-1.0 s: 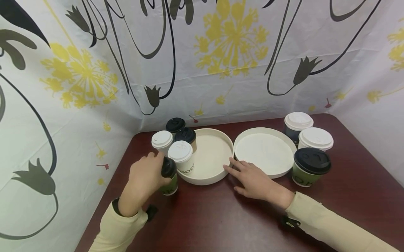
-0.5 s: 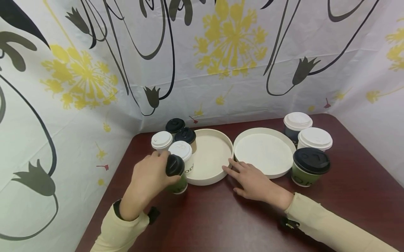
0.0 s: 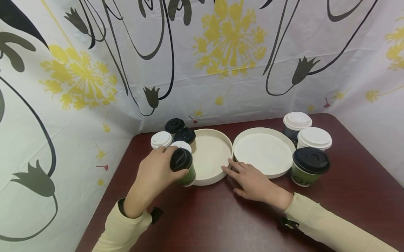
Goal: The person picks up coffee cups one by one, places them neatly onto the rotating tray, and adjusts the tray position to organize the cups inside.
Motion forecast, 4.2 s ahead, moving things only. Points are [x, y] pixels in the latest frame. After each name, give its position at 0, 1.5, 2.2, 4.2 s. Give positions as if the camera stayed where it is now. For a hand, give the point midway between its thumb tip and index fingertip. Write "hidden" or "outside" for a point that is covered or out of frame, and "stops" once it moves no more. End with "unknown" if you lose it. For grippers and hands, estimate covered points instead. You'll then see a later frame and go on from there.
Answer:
small green cup with black lid: [183, 167] [197, 160] [199, 162] [201, 163]
left hand: [186, 161] [201, 156] [203, 158] [206, 160]

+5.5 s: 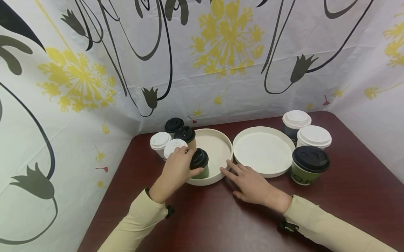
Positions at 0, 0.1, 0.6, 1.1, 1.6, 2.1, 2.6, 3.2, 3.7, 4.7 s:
small green cup with black lid: [199, 164] [199, 164] [195, 162] [195, 162] [194, 164] [192, 165] [189, 164] [188, 164] [183, 161] [181, 159]
white lettered cup with white lid: [175, 151] [175, 151] [177, 153] [177, 153] [176, 153] [176, 150] [176, 148] [176, 146] [178, 141] [180, 139]
brown cup with black lid: [187, 138] [187, 138] [187, 138] [187, 138] [188, 138] [189, 137] [190, 137] [191, 136] [196, 134] [199, 133]
left hand: [203, 160] [203, 160] [218, 168] [230, 186] [229, 188] [225, 186] [222, 185] [218, 188] [210, 189] [202, 191]

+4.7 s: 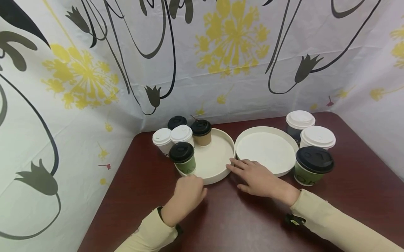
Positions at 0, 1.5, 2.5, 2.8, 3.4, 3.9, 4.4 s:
small green cup with black lid: [183, 157] [180, 151] [181, 145] stops
white lettered cup with white lid: [182, 138] [190, 135] [195, 132] stops
brown cup with black lid: [202, 132] [209, 133] [215, 134] stops
left hand: [204, 190] [191, 185] [170, 162] [162, 139] [169, 135] stops

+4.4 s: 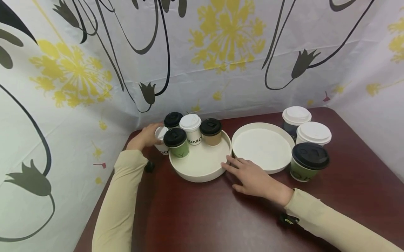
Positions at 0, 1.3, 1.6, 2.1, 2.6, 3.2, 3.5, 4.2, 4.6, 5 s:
white lettered cup with white lid: [162, 141] [154, 149] [154, 152] [156, 157] [157, 160] [158, 161] [161, 160] [175, 157] [183, 152] [186, 155]
left hand: [166, 133] [157, 142] [156, 145] [158, 150] [159, 152] [159, 152] [165, 152] [179, 147] [186, 145] [190, 147]

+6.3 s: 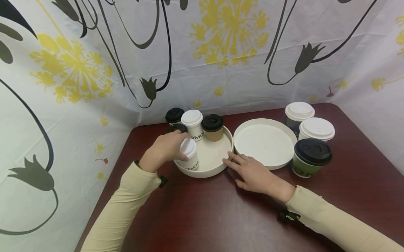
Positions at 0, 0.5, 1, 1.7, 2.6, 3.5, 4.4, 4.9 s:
white lettered cup with white lid: [189, 155] [190, 155] [190, 155] [189, 155] [189, 155] [185, 154] [183, 154] [181, 151]
left hand: [193, 148] [193, 149] [193, 150] [194, 150] [197, 151] [223, 184] [220, 181] [215, 181]

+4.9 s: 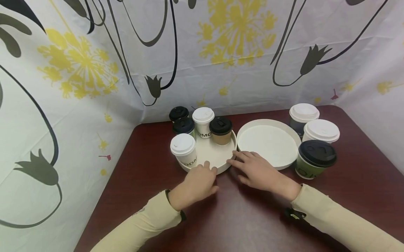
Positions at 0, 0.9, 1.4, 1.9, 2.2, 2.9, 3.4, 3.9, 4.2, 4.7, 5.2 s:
left hand: [218, 180] [213, 177] [207, 164] [182, 122] [180, 113] [181, 110] [181, 109] [182, 112] [183, 112] stops

